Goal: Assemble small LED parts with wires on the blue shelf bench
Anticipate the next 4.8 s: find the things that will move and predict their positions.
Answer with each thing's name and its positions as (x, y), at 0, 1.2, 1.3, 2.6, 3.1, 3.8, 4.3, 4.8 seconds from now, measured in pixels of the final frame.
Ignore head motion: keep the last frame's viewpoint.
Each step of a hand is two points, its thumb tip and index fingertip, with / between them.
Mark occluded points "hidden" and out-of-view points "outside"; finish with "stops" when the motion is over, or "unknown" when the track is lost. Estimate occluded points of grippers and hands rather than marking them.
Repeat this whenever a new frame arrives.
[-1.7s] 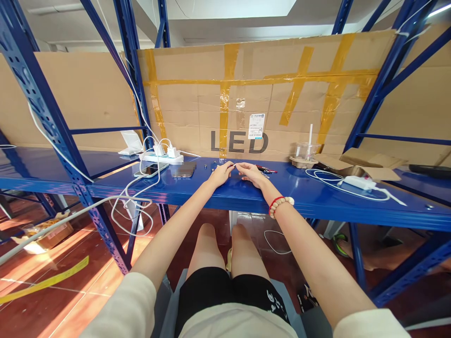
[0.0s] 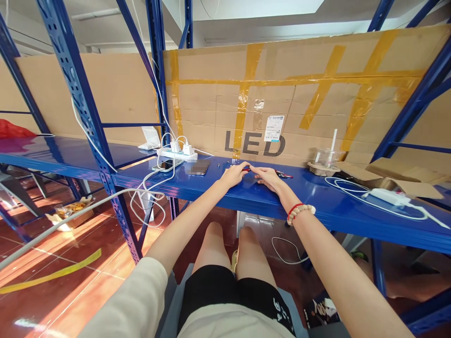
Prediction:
small LED part with red and black wires: (249, 168) (248, 168) (248, 168) (247, 167) (244, 163) (239, 165) (240, 164) (247, 167)
left hand: (247, 171)/(251, 167) (247, 171)/(250, 170) (247, 170)/(249, 170) (248, 171)/(250, 168) (243, 165)/(246, 163) (237, 160)/(239, 163) (241, 162)/(242, 166) (247, 167)/(247, 170)

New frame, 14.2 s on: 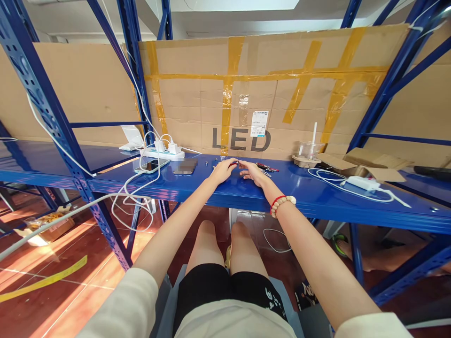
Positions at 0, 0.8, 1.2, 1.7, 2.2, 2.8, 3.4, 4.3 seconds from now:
left hand: (235, 165)/(240, 162) (234, 164)/(236, 165) (235, 164)/(237, 166) (235, 167)/(237, 168) (235, 168)/(238, 168) (236, 165)/(238, 166) (234, 164)/(236, 166) (234, 165)/(236, 171)

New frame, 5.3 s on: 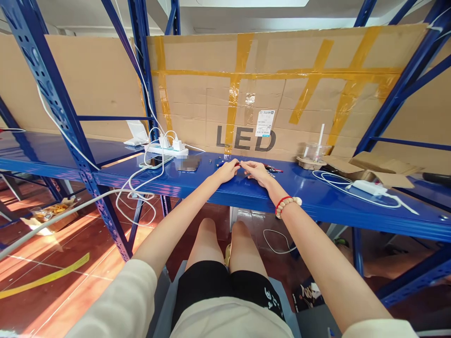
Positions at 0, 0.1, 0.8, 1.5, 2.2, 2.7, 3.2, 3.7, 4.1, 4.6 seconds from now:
small LED part with red and black wires: (240, 163) (239, 163) (240, 163) (239, 164) (229, 167) (228, 167) (228, 167) (233, 168) stops
left hand: (240, 166)/(240, 168) (239, 166)/(240, 166) (238, 165)/(241, 165) (240, 167)/(244, 167) (226, 149)/(226, 158) (223, 152)/(227, 157) (220, 151)/(226, 156) (227, 153)/(230, 160) (228, 154)/(230, 163) (226, 160)/(230, 158)
right hand: (239, 162)/(240, 164) (238, 162)/(239, 165) (240, 163)/(240, 162) (238, 164)/(240, 167) (245, 159)/(241, 164) (244, 162)/(240, 164) (230, 172)/(227, 172) (234, 172)/(236, 172) stops

